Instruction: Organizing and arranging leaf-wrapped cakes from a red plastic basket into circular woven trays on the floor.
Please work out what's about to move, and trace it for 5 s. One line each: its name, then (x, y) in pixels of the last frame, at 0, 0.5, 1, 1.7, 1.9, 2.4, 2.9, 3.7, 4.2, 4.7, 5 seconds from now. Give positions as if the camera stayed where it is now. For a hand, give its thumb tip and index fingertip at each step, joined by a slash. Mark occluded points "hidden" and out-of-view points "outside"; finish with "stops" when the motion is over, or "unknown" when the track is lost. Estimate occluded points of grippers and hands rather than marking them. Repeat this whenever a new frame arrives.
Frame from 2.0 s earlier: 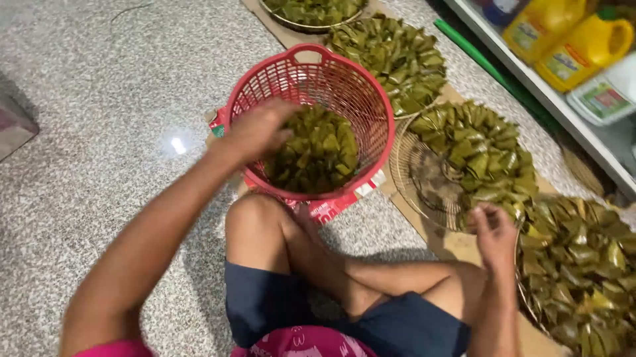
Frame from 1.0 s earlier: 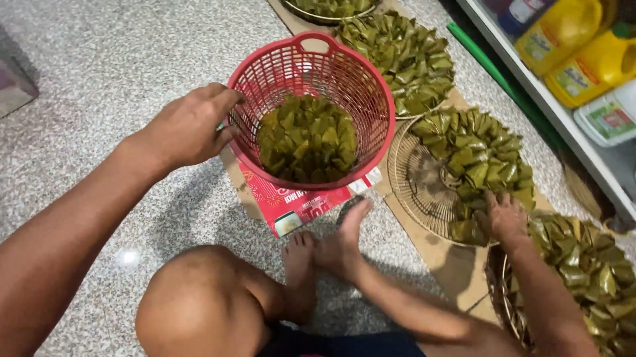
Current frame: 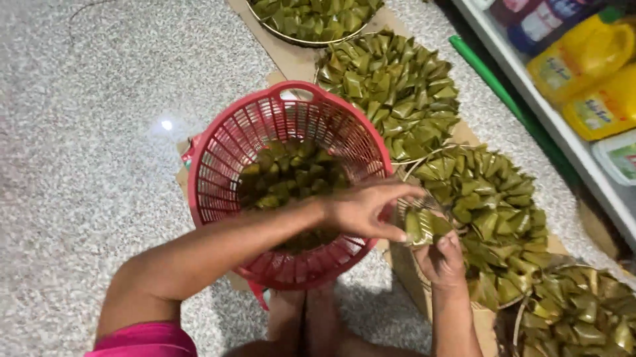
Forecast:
leaf-wrapped pyramid cake: (425, 226) (361, 199) (310, 187) (302, 177) (309, 173) (318, 167) (314, 160) (340, 182) (350, 184) (341, 188) (324, 185)
left hand: (401, 239)/(423, 194) (369, 218)/(381, 190) (340, 191)/(342, 175) (320, 185)/(332, 175) (327, 192)/(345, 166) (334, 181)/(330, 139) (335, 185)/(334, 156) (341, 187)/(346, 184) (354, 187)/(343, 186) (349, 185)/(349, 179) (314, 169)/(335, 160)
right hand: (440, 239)/(433, 211) (415, 198)/(379, 189) (337, 217)/(361, 181) (348, 191)/(351, 177) (356, 170)/(354, 166) (368, 176)/(357, 171) (350, 186)/(354, 180) (480, 270)/(476, 273) (486, 267)/(487, 270) (461, 227)/(489, 213) (464, 229)/(487, 212)

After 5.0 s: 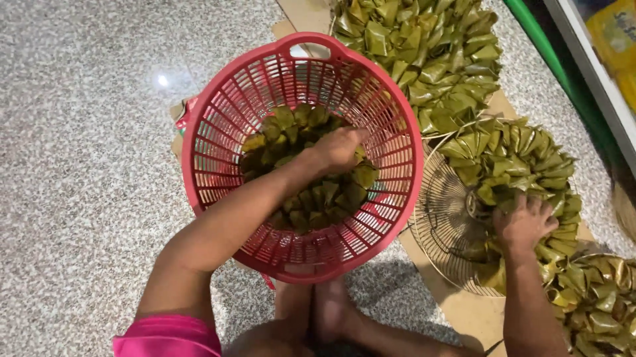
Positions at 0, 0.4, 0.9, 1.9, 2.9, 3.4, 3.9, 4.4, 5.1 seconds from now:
leaf-wrapped pyramid cake: (508, 199) (521, 213) (434, 219) (405, 194) (378, 155) (381, 156) (388, 174) (364, 144) (376, 136)
left hand: (341, 151)/(365, 140) (356, 163)/(366, 149) (421, 221)/(437, 194) (377, 219)/(413, 191) (375, 167)/(398, 147) (379, 175)/(391, 152) (378, 192)/(405, 141) (368, 153)/(365, 132) (374, 145)/(365, 137)
right hand: (495, 212)/(521, 194) (508, 211)/(531, 208) (464, 224)/(456, 203) (416, 197)/(420, 163) (380, 181)/(408, 137) (426, 190)/(422, 166) (404, 183)/(410, 164) (427, 182)/(441, 165) (511, 238)/(517, 232)

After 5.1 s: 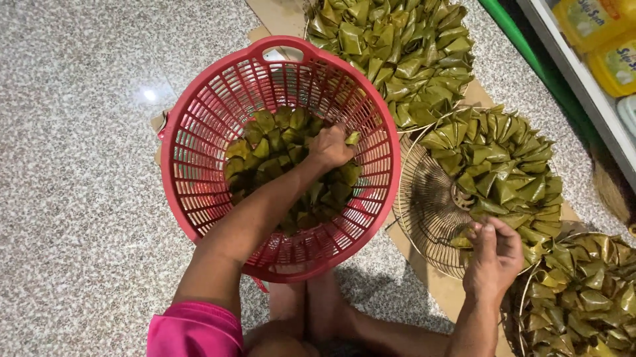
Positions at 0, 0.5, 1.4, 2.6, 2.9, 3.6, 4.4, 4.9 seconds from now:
leaf-wrapped pyramid cake: (463, 238) (463, 238) (470, 245) (384, 226) (384, 241) (383, 201) (341, 135) (347, 135)
left hand: (352, 148)/(343, 141) (365, 155)/(343, 149) (336, 151)/(334, 142) (377, 237)/(383, 222) (377, 259)/(405, 232) (374, 226)/(381, 186) (338, 136)/(344, 129) (345, 131)/(347, 127)
right hand: (488, 227)/(494, 221) (490, 234)/(495, 227) (468, 254)/(465, 237) (393, 231)/(394, 226) (395, 239)/(397, 231) (402, 213)/(405, 198) (436, 220)/(437, 217) (474, 229)/(474, 227)

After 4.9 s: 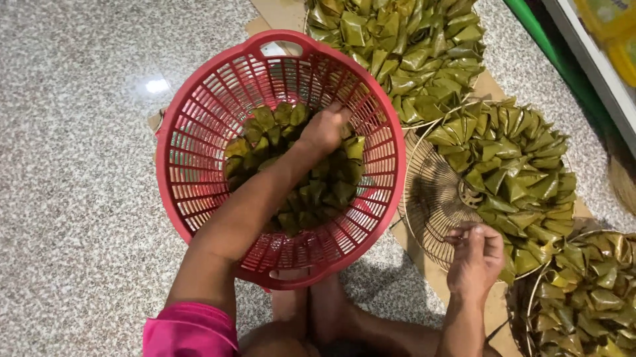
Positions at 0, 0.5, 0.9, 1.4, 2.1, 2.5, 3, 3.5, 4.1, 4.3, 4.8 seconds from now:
leaf-wrapped pyramid cake: hidden hidden (479, 197) (406, 214) (309, 115) (327, 114) stops
left hand: (343, 126)/(345, 122) (346, 121)/(341, 110) (328, 121)/(327, 113) (397, 243)/(401, 190) (322, 118)/(304, 105) (329, 114)/(318, 102) (358, 148)/(365, 142) (352, 147)/(363, 140) (339, 149)/(347, 141) (337, 146)/(353, 137) (357, 148)/(357, 147)
right hand: (477, 230)/(477, 229) (466, 198)/(477, 195) (481, 195)/(487, 192) (410, 230)/(420, 209) (426, 252)/(425, 248) (426, 238)/(423, 233) (434, 225)/(432, 220) (434, 253)/(431, 251) (427, 259)/(425, 257) stops

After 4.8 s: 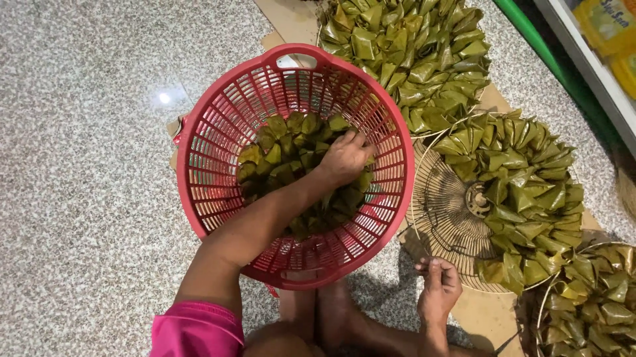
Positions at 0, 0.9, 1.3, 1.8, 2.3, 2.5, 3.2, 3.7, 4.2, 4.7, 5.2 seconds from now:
leaf-wrapped pyramid cake: hidden hidden (494, 163) (492, 217) (411, 233) (413, 241) (414, 248) (397, 249) (326, 141) (326, 118) (328, 117)
left hand: (366, 155)/(366, 154) (357, 163)/(360, 159) (367, 179)/(370, 171) (412, 221)/(416, 187) (407, 238)/(415, 210) (409, 243)/(405, 227) (407, 257)/(403, 244) (386, 246)/(391, 240) (338, 144)/(340, 136) (324, 119)/(324, 117) (327, 115)/(320, 106)
right hand: (434, 263)/(433, 261) (483, 190)/(507, 181) (479, 177)/(496, 157) (469, 221)/(481, 202) (401, 260)/(423, 235) (404, 258)/(426, 240) (399, 262)/(427, 247) (395, 252)/(402, 232) (408, 223)/(417, 196) (443, 248)/(441, 233) (458, 194)/(467, 189)

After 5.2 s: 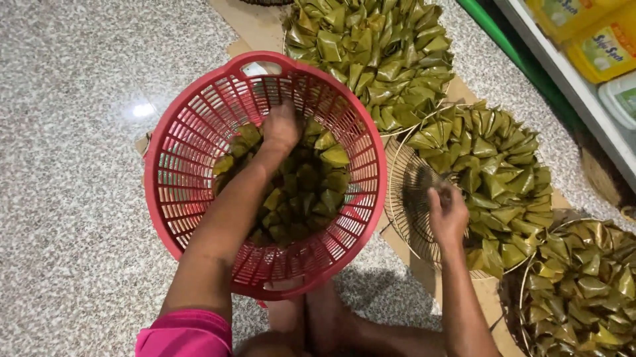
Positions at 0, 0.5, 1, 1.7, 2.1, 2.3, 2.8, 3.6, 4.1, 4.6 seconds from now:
leaf-wrapped pyramid cake: hidden (422, 153) (433, 197) (304, 165) (279, 123) (281, 124) (281, 119) (285, 122) (283, 131) (283, 131)
leaf-wrapped pyramid cake: hidden hidden hidden hidden hidden hidden hidden (451, 149) (462, 228) (415, 253)
left hand: (298, 120)/(291, 112) (308, 139)/(298, 127) (374, 205)/(383, 172) (318, 172)/(313, 159) (281, 126)/(280, 124) (272, 122)/(272, 119) (280, 119)/(279, 111) (299, 131)/(292, 124) (408, 218)/(412, 188) (401, 272)/(416, 234)
right hand: (432, 189)/(441, 184) (414, 158)/(426, 156) (435, 203)/(446, 190) (406, 251)/(403, 239) (418, 256)/(413, 251) (415, 257)/(411, 253) (439, 233)/(437, 232) (432, 157)/(441, 161) (444, 217)/(470, 220) (403, 260)/(425, 245)

